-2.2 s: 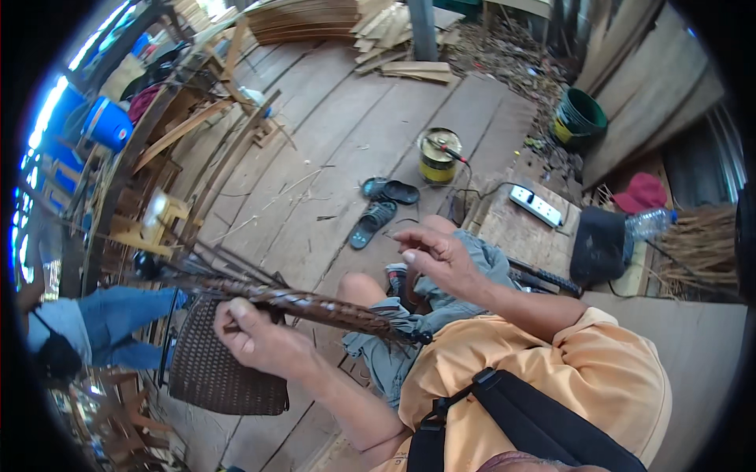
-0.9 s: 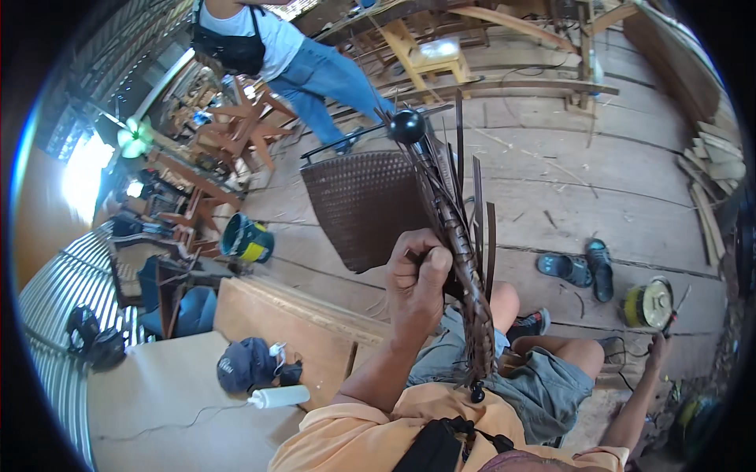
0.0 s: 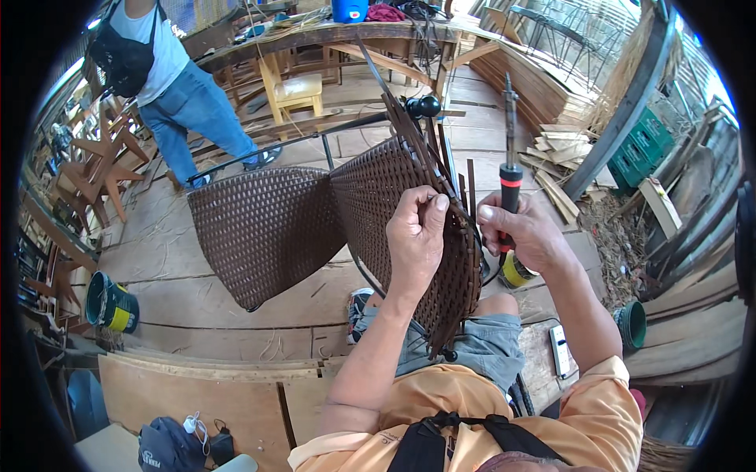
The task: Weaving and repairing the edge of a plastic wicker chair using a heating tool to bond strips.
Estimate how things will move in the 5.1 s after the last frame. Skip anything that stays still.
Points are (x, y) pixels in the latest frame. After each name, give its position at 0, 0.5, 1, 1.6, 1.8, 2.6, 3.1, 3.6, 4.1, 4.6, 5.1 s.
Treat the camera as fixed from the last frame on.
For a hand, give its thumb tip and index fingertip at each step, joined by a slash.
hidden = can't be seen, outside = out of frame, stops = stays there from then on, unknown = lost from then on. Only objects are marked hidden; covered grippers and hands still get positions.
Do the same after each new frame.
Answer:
black and red soldering iron: (510, 165) (495, 162) (559, 141) (557, 181) (548, 182) (544, 184) (535, 188) (531, 189) (529, 190) (530, 195) (521, 130)
right hand: (481, 210)/(484, 218) (467, 208)/(480, 214) (571, 175)/(568, 152) (602, 177)/(583, 152) (597, 176)/(574, 152) (599, 173)/(570, 149) (604, 181)/(564, 154) (598, 185)/(560, 154) (598, 187)/(561, 155) (597, 196)/(567, 162) (492, 192)/(521, 180)

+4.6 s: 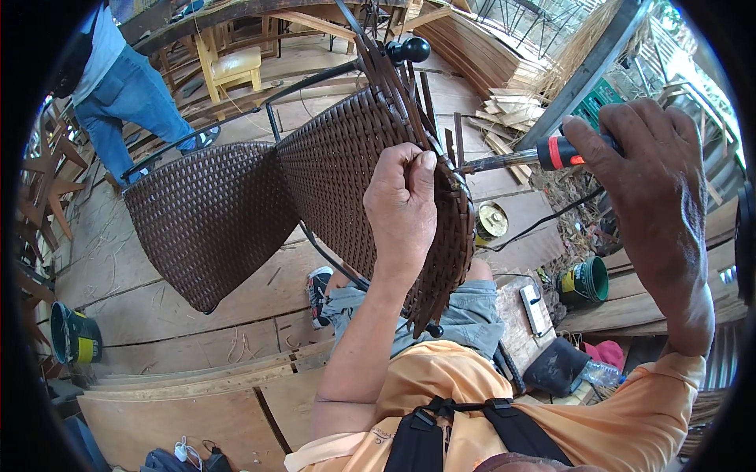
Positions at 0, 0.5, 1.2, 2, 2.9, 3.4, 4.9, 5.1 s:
black and red soldering iron: (539, 155) (512, 86) (460, 100) (458, 100) (516, 90) (533, 112) (518, 96) (517, 94)
left hand: (429, 157)/(418, 160) (430, 159)/(420, 159) (428, 156)/(419, 157) (429, 158)/(420, 159) (432, 158)/(421, 160) (433, 155)/(421, 158) (421, 153)/(420, 159) (398, 150)/(417, 160)
right hand: (612, 159)/(585, 122) (486, 151)/(512, 139) (439, 165)/(467, 138) (434, 169)/(466, 136) (499, 137)/(509, 114) (578, 89)/(554, 72) (556, 53)/(527, 47) (556, 52)/(525, 45)

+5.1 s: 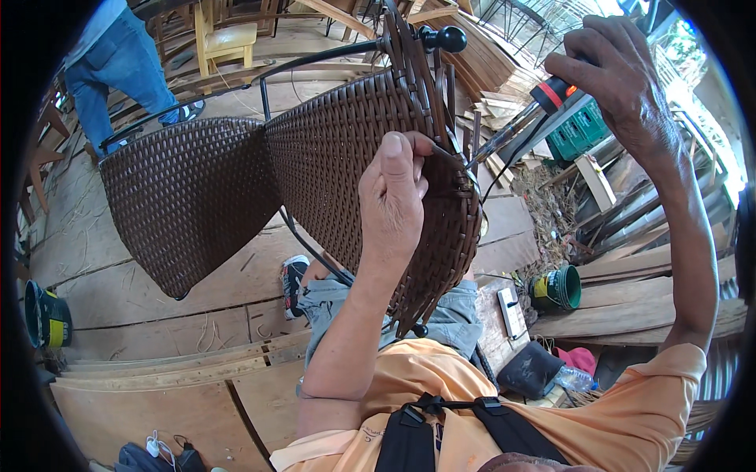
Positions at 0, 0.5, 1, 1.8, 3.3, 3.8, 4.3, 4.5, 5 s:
black and red soldering iron: (539, 103) (540, 104) (538, 103) (536, 100) (537, 100) (538, 100) (556, 65) (564, 84) (567, 94)
brown plastic wicker chair: (313, 173) (314, 173) (314, 171) (313, 172) (318, 171) (321, 169) (320, 166) (329, 166) (335, 164)
left hand: (414, 141)/(430, 154) (441, 156)/(437, 150) (442, 154)/(434, 148) (442, 161)/(436, 147) (436, 153)/(426, 155) (431, 149)/(423, 154) (463, 168)/(410, 133) (469, 166)/(404, 130) (457, 164)/(400, 121)
right hand: (584, 70)/(557, 58) (585, 71)/(557, 60) (578, 65)/(549, 51) (573, 83)/(557, 69) (573, 82)/(558, 68) (569, 78)/(560, 69) (596, 60)/(576, 36) (608, 81)/(592, 56) (607, 98)/(593, 73)

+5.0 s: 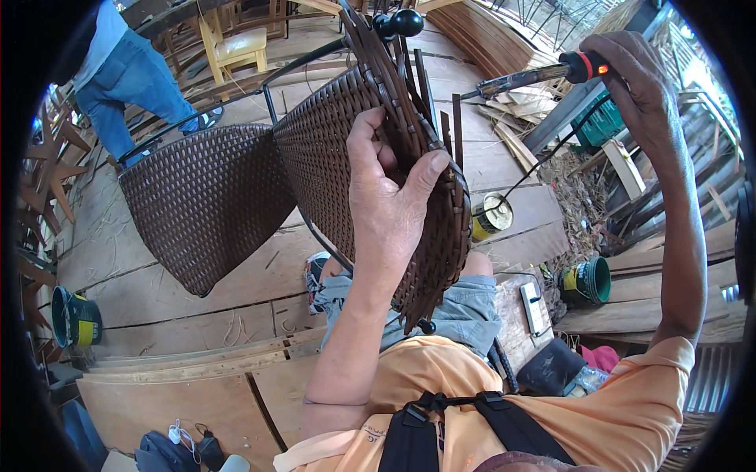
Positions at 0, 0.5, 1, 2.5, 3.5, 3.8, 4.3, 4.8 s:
black and red soldering iron: (563, 70) (559, 81) (547, 96) (536, 101) (468, 90) (460, 89) (499, 98) (484, 115)
brown plastic wicker chair: (319, 169) (320, 168) (320, 167) (322, 167) (320, 168) (323, 168) (322, 174) (336, 166)
left hand: (444, 157)/(383, 119) (436, 161)/(374, 107) (432, 167)/(373, 109) (435, 166)/(382, 109) (431, 168)/(374, 113) (426, 169)/(370, 113) (426, 167)/(363, 114) (422, 168)/(361, 116)
right hand: (611, 70)/(589, 42) (605, 73)/(586, 47) (591, 78)/(571, 57) (581, 81)/(561, 62) (441, 146)/(464, 138) (433, 151)/(461, 136) (460, 143)/(466, 139) (452, 158)/(449, 148)

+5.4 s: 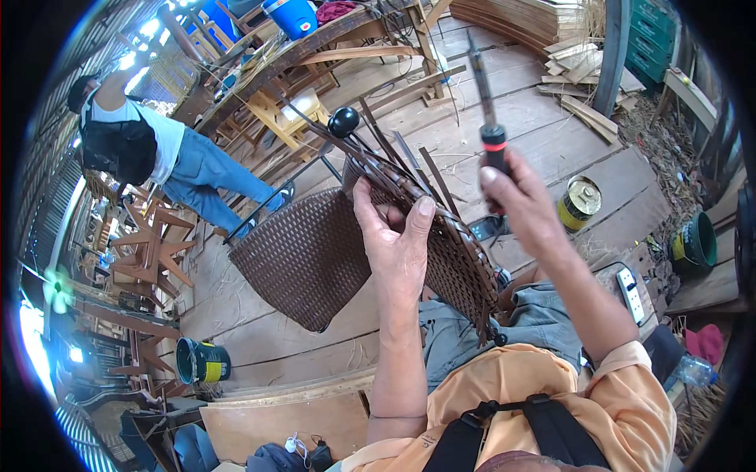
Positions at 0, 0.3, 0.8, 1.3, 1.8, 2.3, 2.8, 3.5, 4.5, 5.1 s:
black and red soldering iron: (491, 126) (584, 141) (486, 305) (481, 308) (482, 303) (481, 301) (481, 302) (485, 302) (485, 143) (454, 143)
brown plastic wicker chair: (369, 231) (364, 234) (353, 246) (352, 239) (354, 241) (356, 238) (357, 238) (355, 238) stops
left hand: (431, 196)/(375, 176) (428, 204)/(376, 182) (403, 205)/(375, 183) (415, 215)/(421, 185) (417, 226)/(422, 188) (420, 213)/(423, 189) (426, 212)/(419, 191) stops
right hand: (482, 170)/(483, 170) (580, 204)/(559, 197) (485, 348)/(490, 342) (481, 348)/(488, 344) (481, 343)/(489, 340) (479, 341)/(489, 338) (478, 342)/(491, 339) (484, 344)/(493, 354) (469, 211)/(492, 193) (460, 212)/(482, 183)

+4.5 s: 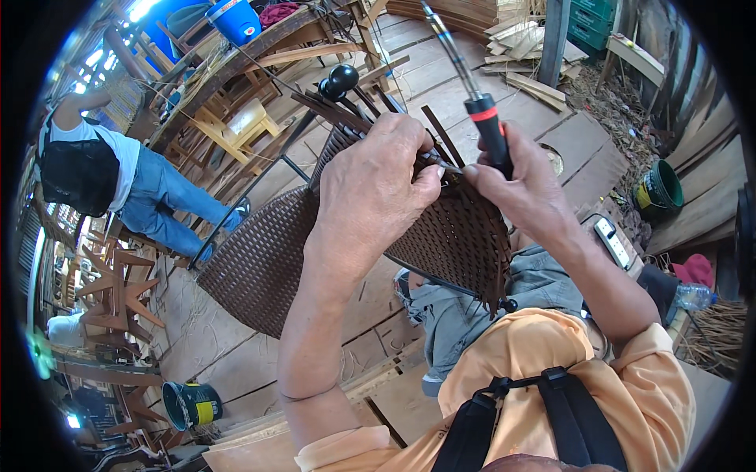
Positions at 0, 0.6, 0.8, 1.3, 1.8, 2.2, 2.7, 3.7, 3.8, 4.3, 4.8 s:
black and red soldering iron: (477, 99) (445, 103) (445, 102) (452, 104) (518, 166) (495, 188) (507, 180) (510, 153) (505, 153) (488, 148) (479, 146)
brown plastic wicker chair: (343, 216) (343, 219) (342, 220) (362, 224) (372, 213) (368, 218) (369, 222) (353, 223) (351, 222) (356, 224) (358, 221)
left hand: (432, 171)/(418, 151) (431, 174)/(415, 149) (429, 173)/(414, 149) (426, 172)/(411, 149) (415, 182)/(407, 155) (413, 188)/(410, 157) (418, 184)/(406, 156) (420, 193)/(400, 183) (415, 202)/(388, 198) (402, 205)/(400, 181) (433, 171)/(446, 181)
right hand: (472, 167)/(488, 149) (463, 170)/(477, 141) (463, 169)/(477, 141) (466, 164)/(478, 146) (500, 195)/(504, 196) (480, 220)/(484, 221) (486, 217)/(488, 217) (478, 204)/(487, 187) (474, 207)/(486, 184) (466, 209)/(484, 176) (468, 204)/(482, 174)

